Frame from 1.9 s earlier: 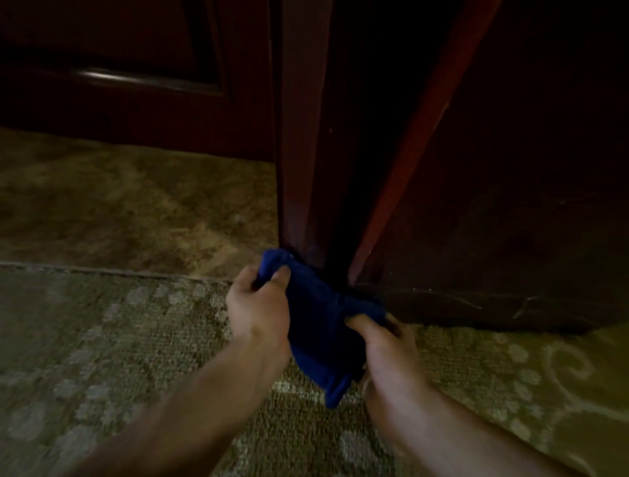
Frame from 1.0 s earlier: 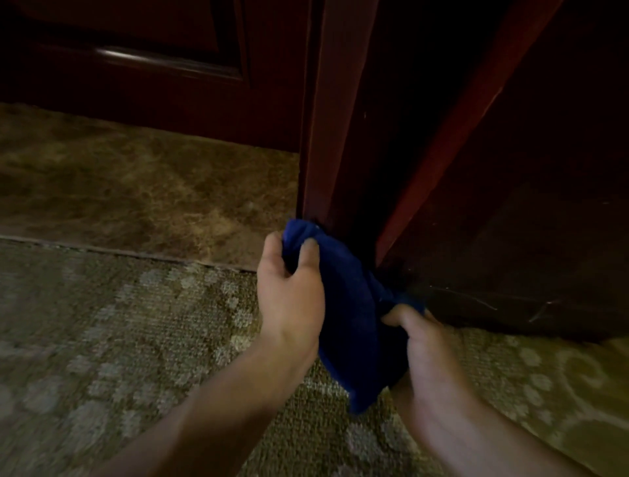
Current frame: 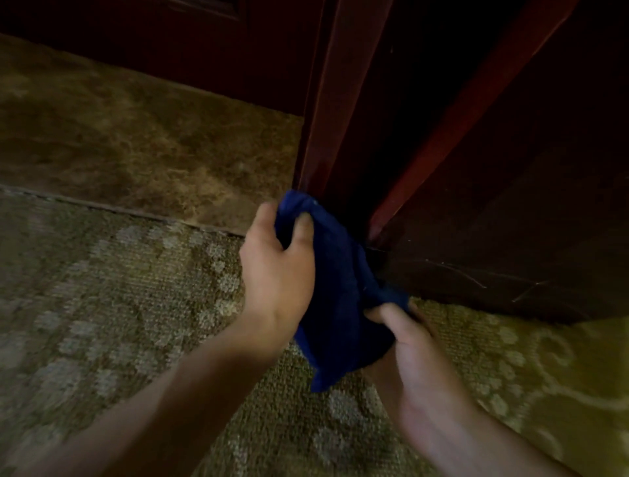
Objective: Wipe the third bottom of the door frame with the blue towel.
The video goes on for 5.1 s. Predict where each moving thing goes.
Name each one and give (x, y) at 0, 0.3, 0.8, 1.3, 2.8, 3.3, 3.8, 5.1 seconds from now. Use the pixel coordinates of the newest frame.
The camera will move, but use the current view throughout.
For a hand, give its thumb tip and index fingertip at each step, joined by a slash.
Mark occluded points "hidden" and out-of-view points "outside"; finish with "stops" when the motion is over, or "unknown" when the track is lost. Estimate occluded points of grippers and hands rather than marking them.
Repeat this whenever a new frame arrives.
blue towel: (339, 293) (348, 321) (369, 313) (375, 310) (375, 334) (401, 324) (434, 313) (472, 306)
left hand: (304, 214)/(310, 214) (324, 247)/(329, 250) (344, 243)/(354, 232) (342, 241)/(350, 238) (324, 278)/(313, 270) (390, 288)/(361, 272) (426, 255)/(384, 243) (469, 267)/(441, 255)
right hand: (357, 311)/(350, 283) (359, 336)/(358, 319) (383, 304)/(378, 286) (390, 308)/(385, 285) (412, 319)/(409, 302) (441, 302)/(458, 300) (467, 284)/(475, 277) (523, 288)/(511, 277)

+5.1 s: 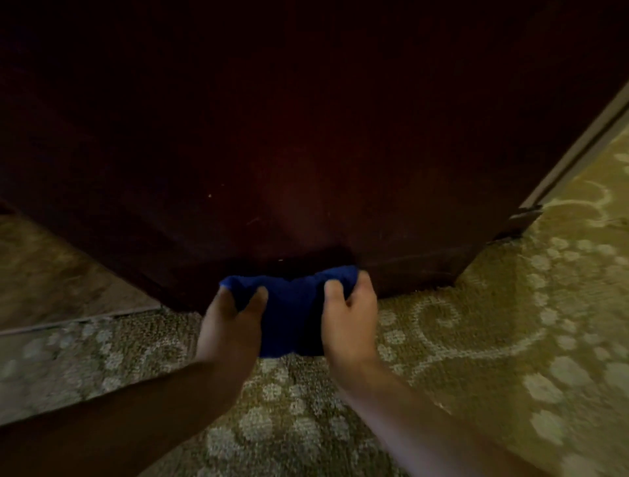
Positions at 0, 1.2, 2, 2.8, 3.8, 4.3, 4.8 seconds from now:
blue towel: (291, 311) (365, 312) (448, 263) (424, 298) (441, 287) (450, 280) (506, 316)
left hand: (264, 280)/(260, 275) (337, 291)/(323, 281) (412, 254)/(399, 242) (392, 281)/(368, 277) unknown
right hand: (330, 278)/(328, 270) (398, 283)/(404, 269) (500, 232)/(496, 213) (461, 269)/(458, 260) unknown

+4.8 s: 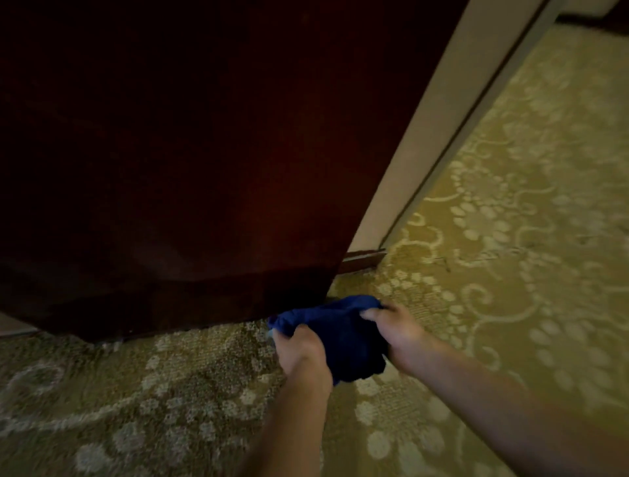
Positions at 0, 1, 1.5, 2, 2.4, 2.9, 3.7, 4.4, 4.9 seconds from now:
blue towel: (338, 334) (320, 313) (331, 310) (331, 298) (342, 286) (364, 281) (362, 282) (338, 304) (342, 326)
left hand: (300, 325)/(282, 318) (305, 309)/(292, 308) (327, 313)/(308, 302) (335, 306)/(311, 296) (344, 297)/(331, 288) (363, 288)/(349, 280) (366, 289)/(349, 282) (329, 305)/(315, 313) (315, 319)/(297, 308)
right hand: (362, 315)/(361, 308) (336, 283)/(325, 283) (338, 283)/(330, 286) (330, 262)/(332, 266) (359, 255)/(363, 256) (379, 253)/(382, 257) (377, 254)/(377, 254) (337, 271)/(337, 270) (363, 289)/(357, 287)

